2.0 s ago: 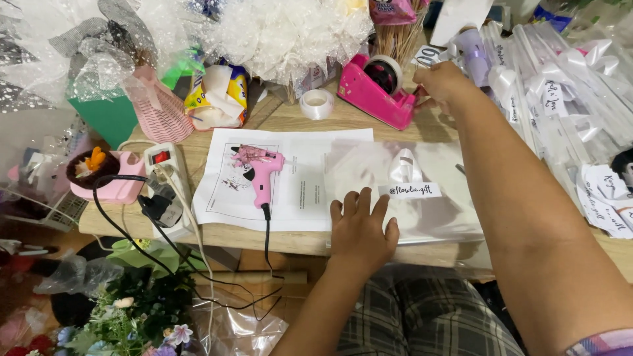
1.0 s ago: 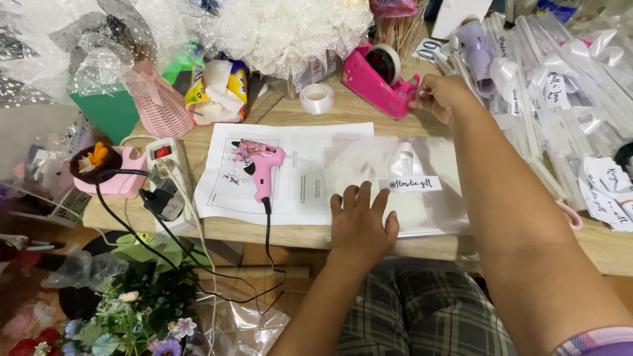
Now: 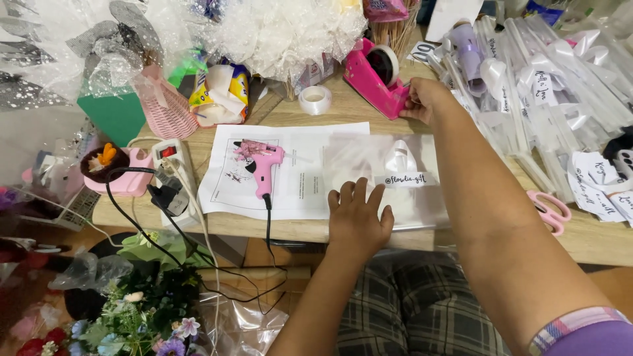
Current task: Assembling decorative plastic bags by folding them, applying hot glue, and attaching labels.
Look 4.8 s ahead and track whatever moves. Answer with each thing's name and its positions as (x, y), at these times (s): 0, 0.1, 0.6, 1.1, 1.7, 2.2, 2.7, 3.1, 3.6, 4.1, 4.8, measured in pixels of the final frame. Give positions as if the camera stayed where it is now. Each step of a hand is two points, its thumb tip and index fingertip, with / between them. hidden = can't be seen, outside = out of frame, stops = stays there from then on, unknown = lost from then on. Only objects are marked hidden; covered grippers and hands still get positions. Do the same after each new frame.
pink tape dispenser: (376, 79) (377, 78) (383, 91) stops
clear plastic bag with white handles: (398, 192) (399, 191) (401, 193) (411, 200) (411, 200) (411, 200) (412, 200) (406, 199) stops
white @flowlie.gift label: (405, 179) (405, 179) (405, 179) (405, 179) (405, 179) (405, 179) (405, 179) (405, 179) hidden hidden (391, 185)
piece of clear tape: hidden hidden hidden (428, 130) (441, 192) (405, 170) (394, 159) (380, 165) (375, 170) (374, 169) (377, 162)
left hand: (386, 207)/(380, 186) (386, 207)/(380, 186) (389, 209)/(382, 188) (377, 188)/(376, 176) (423, 213)/(421, 217) (399, 206)/(397, 189) (384, 207)/(383, 194) (383, 208)/(381, 199) (379, 209)/(380, 192) (378, 211)/(385, 198) (377, 213)/(383, 202)
right hand: (409, 89)/(410, 92) (409, 94)/(411, 91) (414, 100)/(410, 101) (439, 138)/(432, 138) (466, 187)/(453, 150) (410, 178)/(408, 143) (399, 173)/(395, 143) (384, 180)/(379, 159) (379, 182)/(372, 163) (377, 182)/(369, 163) (380, 168)/(376, 153)

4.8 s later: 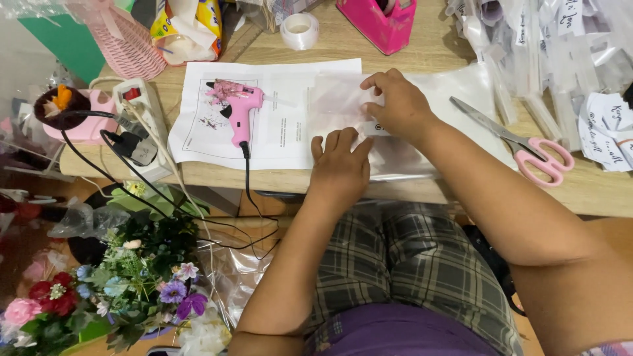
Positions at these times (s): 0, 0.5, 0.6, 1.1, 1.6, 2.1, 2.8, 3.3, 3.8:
pink tape dispenser: (377, 20) (377, 20) (377, 20) (377, 20) (378, 7) (379, 2) (380, 12) stops
white @flowlie.gift label: (381, 128) (399, 128) (397, 127) (397, 124) (397, 124) (397, 124) (397, 124) (397, 124) (392, 128)
piece of clear tape: hidden hidden hidden hidden hidden hidden (407, 33) (402, 117) (400, 120)
left hand: (362, 157)/(370, 146) (364, 156)/(370, 136) (364, 153)/(368, 136) (360, 153)/(363, 136) (358, 151)/(361, 134) (358, 148)/(361, 132) (358, 151)/(361, 134) (357, 151)/(366, 139) (357, 153)/(366, 140)
right hand: (369, 108)/(365, 91) (409, 157)/(414, 137) (405, 148)/(412, 135) outside/(416, 5) outside/(411, 2) (416, 2)/(416, 3) (406, 34)/(407, 38) (407, 134)/(401, 108) (402, 133)/(403, 117)

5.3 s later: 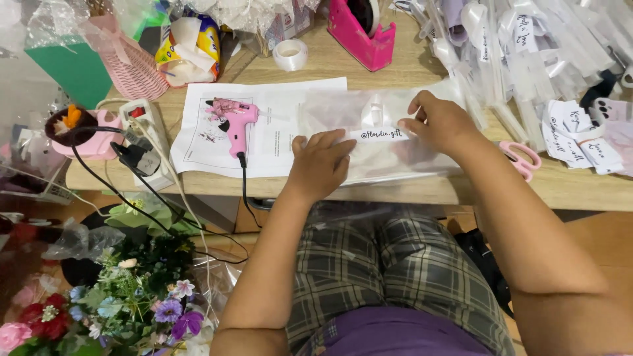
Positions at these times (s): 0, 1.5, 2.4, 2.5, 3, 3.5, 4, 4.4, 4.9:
clear plastic bag with white handles: (382, 150) (399, 180) (600, 306) (595, 300) (406, 203) (391, 197) (393, 189) (394, 186) (399, 190)
white @flowlie.gift label: (381, 134) (393, 161) hidden hidden hidden hidden hidden hidden hidden
left hand: (345, 159)/(353, 146) (353, 216)/(338, 182) (438, 220)/(447, 193) (449, 223)/(485, 245) (333, 187)/(301, 149) (331, 186)/(304, 161) (355, 171)/(357, 163) (358, 172)/(356, 162) (357, 171)/(358, 168)
right hand: (408, 125)/(414, 114) (455, 214)/(463, 192) outside outside (498, 147)/(530, 111) (402, 187)/(415, 152) (414, 177)/(431, 130) (409, 182)/(425, 158) (583, 142)/(589, 120)

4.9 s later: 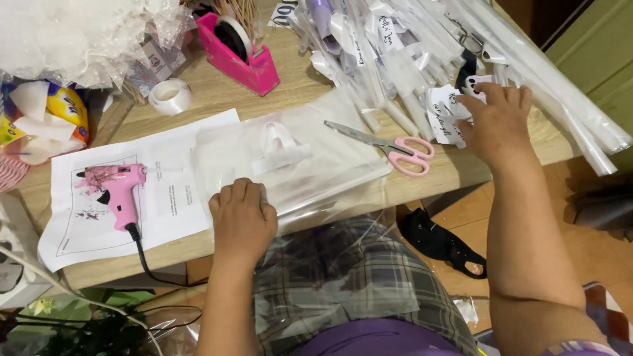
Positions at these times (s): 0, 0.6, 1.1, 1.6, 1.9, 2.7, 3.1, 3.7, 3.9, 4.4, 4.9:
clear plastic bag with white handles: (309, 213) (308, 214) (304, 214) (306, 216) (307, 218) (307, 216) (308, 215) (291, 220) stops
rubber-banded bundle of paper labels: (453, 105) (449, 103) (461, 114) (473, 101) (484, 86) (497, 71) (455, 105) (378, 165) (340, 197) (370, 219) (372, 218)
left hand: (260, 207)/(261, 202) (260, 206)/(262, 194) (260, 206)/(261, 194) (260, 207)/(261, 196) (260, 206)/(261, 196) (259, 207)/(261, 195) (261, 202)/(261, 194) (363, 200)/(355, 164) (338, 205)/(361, 196) (366, 234)/(381, 217) (365, 236)/(382, 221)
right hand: (459, 122)/(459, 101) (435, 119)/(436, 120) (469, 135)/(493, 126) (484, 113)/(490, 124) (508, 96)/(513, 107) (532, 59)/(530, 83) (553, 65)/(549, 96) (388, 186)/(399, 191) (374, 210)/(387, 197) (379, 204)/(385, 181) (380, 201)/(389, 198)

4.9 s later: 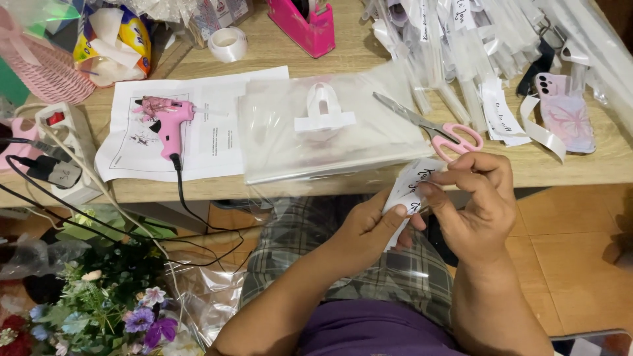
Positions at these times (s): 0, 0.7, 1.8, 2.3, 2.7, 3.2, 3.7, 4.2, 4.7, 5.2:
clear plastic bag with white handles: (331, 183) (331, 183) (328, 180) (317, 173) (317, 173) (317, 173) (323, 175) (321, 175) (313, 176) (312, 170)
rubber-banded bundle of paper labels: (408, 200) (377, 184) (528, 127) stops
white Karya Kraft n' Love label: (420, 175) (465, 235) (550, 126) (374, 191) (331, 124) stops
left hand: (405, 208)/(423, 200) (370, 183)/(397, 172) (320, 170)/(320, 149) (350, 175)/(351, 176) (297, 124)/(297, 122) (291, 123)/(292, 115) (297, 131)/(303, 125) (297, 134)/(301, 127) (314, 135)/(312, 128) (285, 129)/(277, 107)
right hand: (426, 178)/(438, 176) (466, 189)/(466, 178) (553, 138)/(541, 111) (372, 190)/(367, 154) (364, 122)/(363, 111) (358, 112)/(354, 103) (356, 115)/(345, 117) (356, 116)/(344, 119) (358, 121)/(347, 124) (348, 127)/(348, 125)

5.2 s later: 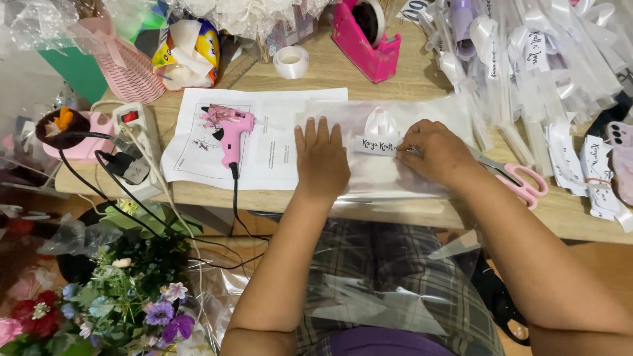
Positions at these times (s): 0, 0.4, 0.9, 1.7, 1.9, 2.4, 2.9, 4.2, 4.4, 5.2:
clear plastic bag with white handles: (384, 203) (391, 205) (390, 209) (394, 209) (391, 207) (384, 192) (375, 180) (364, 189) (365, 191) (375, 199)
left hand: (341, 151)/(335, 129) (351, 145)/(337, 133) (356, 155)/(345, 134) (391, 171)/(380, 157) (393, 174)/(378, 157) (393, 178)/(377, 153) (392, 177)/(379, 149) (388, 177)/(377, 152) (388, 177)/(377, 152) (388, 179)/(382, 154)
right hand: (404, 155)/(403, 153) (405, 155)/(404, 153) (407, 154)/(404, 154) (407, 155)/(402, 149) (406, 154)/(403, 148) (411, 49)/(413, 42) (379, 54)/(393, 32) (396, 30)/(398, 33) (400, 40)/(398, 43) (403, 94)/(403, 93)

